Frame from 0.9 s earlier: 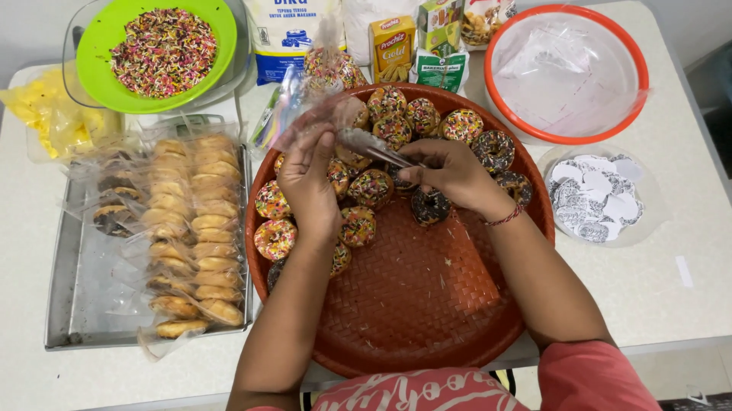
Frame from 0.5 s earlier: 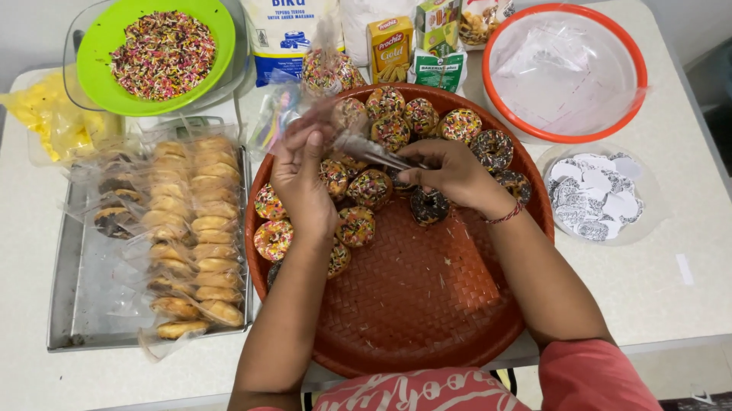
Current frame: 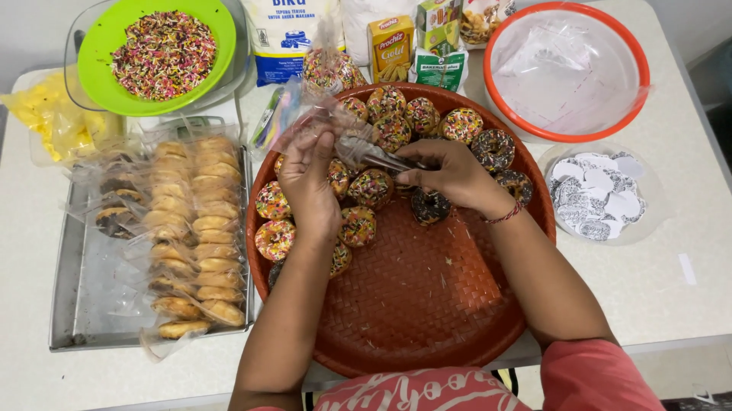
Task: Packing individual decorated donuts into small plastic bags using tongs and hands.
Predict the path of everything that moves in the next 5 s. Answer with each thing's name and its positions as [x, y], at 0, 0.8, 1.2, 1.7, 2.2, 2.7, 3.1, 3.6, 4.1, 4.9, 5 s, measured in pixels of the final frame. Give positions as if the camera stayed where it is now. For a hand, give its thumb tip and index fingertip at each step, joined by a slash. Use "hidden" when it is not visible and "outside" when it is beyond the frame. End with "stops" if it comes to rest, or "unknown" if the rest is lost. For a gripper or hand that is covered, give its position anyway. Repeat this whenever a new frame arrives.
metal tongs: [383, 158] [395, 137] [396, 136] [383, 153] [398, 116] [376, 163] [366, 166] [366, 174] [376, 221] [387, 259] [414, 241]
small clear plastic bag: [317, 119] [300, 119] [297, 118] [315, 118] [377, 106] [349, 149] [335, 153] [326, 166] [193, 186] [190, 253] [201, 250]
left hand: [327, 135]/[322, 129] [312, 136]/[308, 128] [303, 136]/[299, 130] [328, 137]/[323, 130] [387, 162]/[384, 132] [319, 134]/[298, 109] [320, 139]/[273, 112] [308, 135]/[297, 134] [144, 172]/[152, 170] [139, 239]/[137, 237] [158, 233]/[157, 231]
right hand: [402, 175]/[392, 153] [413, 161]/[405, 139] [411, 162]/[403, 137] [402, 172]/[392, 150] [413, 155]/[413, 152] [385, 173]/[389, 151] [375, 185]/[372, 160] [374, 192]/[373, 162] [390, 243]/[382, 201] [403, 283]/[399, 235] [427, 267]/[428, 220]

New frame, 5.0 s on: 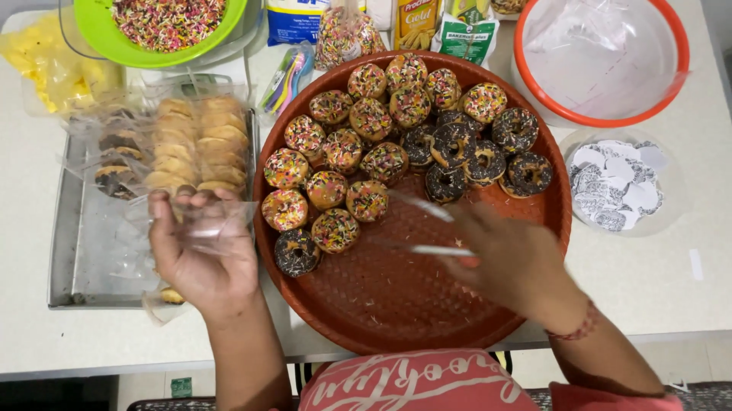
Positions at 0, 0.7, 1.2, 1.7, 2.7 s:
metal tongs: [430, 228] [489, 167] [404, 149] [397, 153] [404, 138]
small clear plastic bag: [206, 225] [296, 162] [301, 102] [316, 102] [337, 90]
chocolate sprinkle donut: [453, 144] [452, 133] [362, 118] [353, 126] [365, 108]
left hand: [161, 205]/[159, 202] [268, 136]/[264, 118] [269, 76]/[254, 61] [302, 75]/[280, 54] [341, 83]/[304, 43]
right hand: [442, 256]/[447, 207] [497, 202]/[522, 164] [416, 178]/[437, 138] [408, 184]/[425, 142] [413, 172]/[434, 133]

